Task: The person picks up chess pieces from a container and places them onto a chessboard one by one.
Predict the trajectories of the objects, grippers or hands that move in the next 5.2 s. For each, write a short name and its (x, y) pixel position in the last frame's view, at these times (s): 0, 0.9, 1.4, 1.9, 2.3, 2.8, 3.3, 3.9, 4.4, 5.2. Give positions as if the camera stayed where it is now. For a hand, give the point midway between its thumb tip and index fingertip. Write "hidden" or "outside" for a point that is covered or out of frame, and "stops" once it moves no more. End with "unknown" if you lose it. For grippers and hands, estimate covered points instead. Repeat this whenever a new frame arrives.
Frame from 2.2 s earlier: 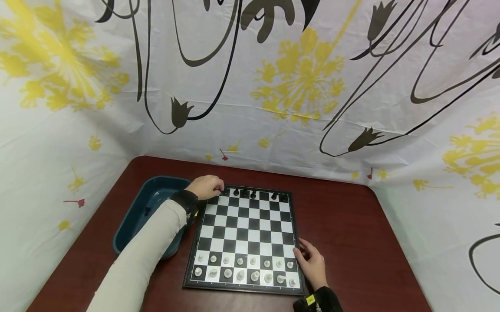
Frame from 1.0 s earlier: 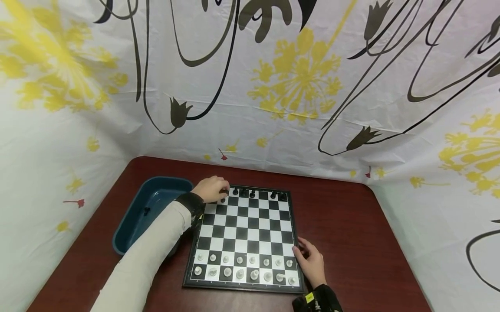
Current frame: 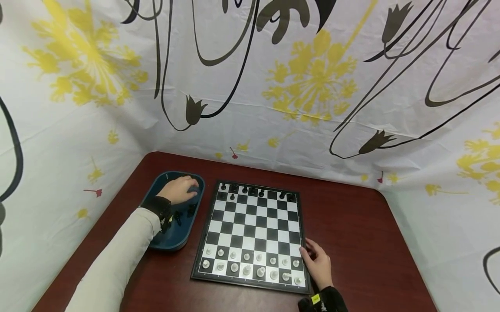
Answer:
black chess pawn: hidden hidden (195, 202) (192, 189) (198, 182) (233, 186) (245, 193) (245, 198) stops
left hand: (199, 192) (199, 204) (198, 204) (195, 191) (202, 184) (236, 187) (247, 194) (247, 199) (238, 187) (193, 183)

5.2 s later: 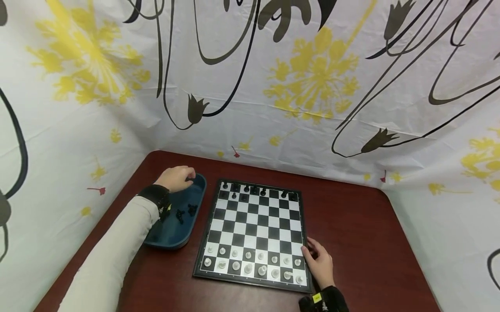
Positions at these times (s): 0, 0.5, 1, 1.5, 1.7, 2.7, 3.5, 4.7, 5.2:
black chess pawn: hidden hidden hidden hidden (169, 192) hidden (194, 176) (255, 188) (258, 196)
left hand: (195, 181) (179, 187) (169, 197) (171, 202) (171, 201) (174, 189) (197, 178) (254, 191) (257, 196)

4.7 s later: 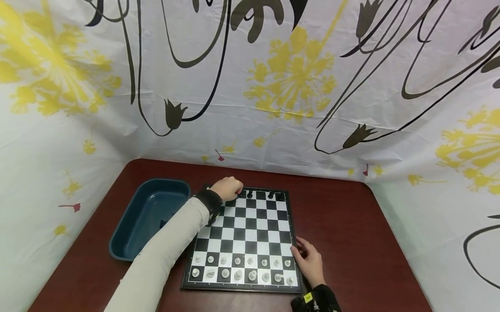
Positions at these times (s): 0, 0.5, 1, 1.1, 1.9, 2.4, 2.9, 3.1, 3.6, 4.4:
black chess pawn: (240, 192) (243, 199) stops
left hand: (239, 195) (242, 199) (244, 201) (244, 201) (228, 186) (197, 181) (176, 192) (174, 196) (174, 206) (174, 217)

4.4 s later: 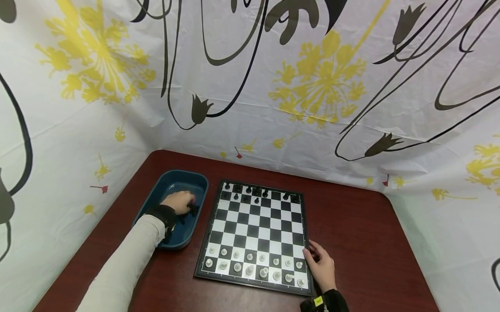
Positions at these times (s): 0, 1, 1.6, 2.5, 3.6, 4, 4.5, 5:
black chess pawn: (191, 205) (200, 186) (244, 185) (268, 198) (266, 202) stops
left hand: (193, 209) (201, 189) (247, 187) (271, 198) (269, 197) (243, 186) (207, 183) (198, 192)

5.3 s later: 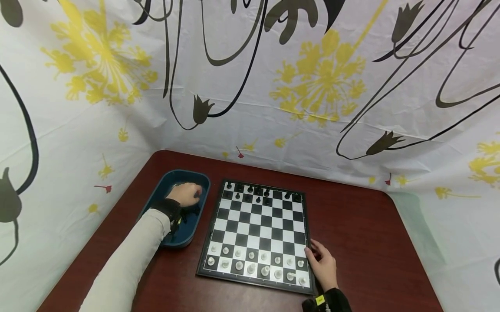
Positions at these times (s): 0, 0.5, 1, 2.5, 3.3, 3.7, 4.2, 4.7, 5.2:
black chess pawn: (196, 210) (195, 207) (197, 206) (198, 187) (241, 183) (265, 186) (282, 199) stops
left hand: (202, 199) (200, 208) (201, 209) (201, 189) (244, 183) (267, 188) (285, 200) stops

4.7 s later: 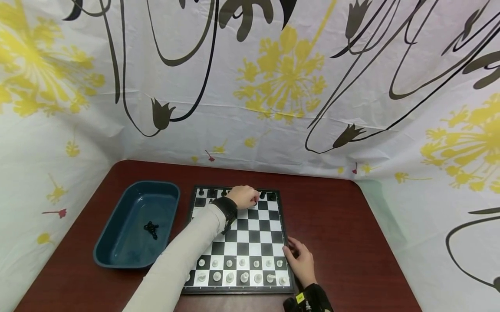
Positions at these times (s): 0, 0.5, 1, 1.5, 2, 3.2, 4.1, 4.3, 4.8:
left hand: (258, 202) (258, 203) (259, 203) (257, 198) (234, 185) (159, 203) (155, 229) stops

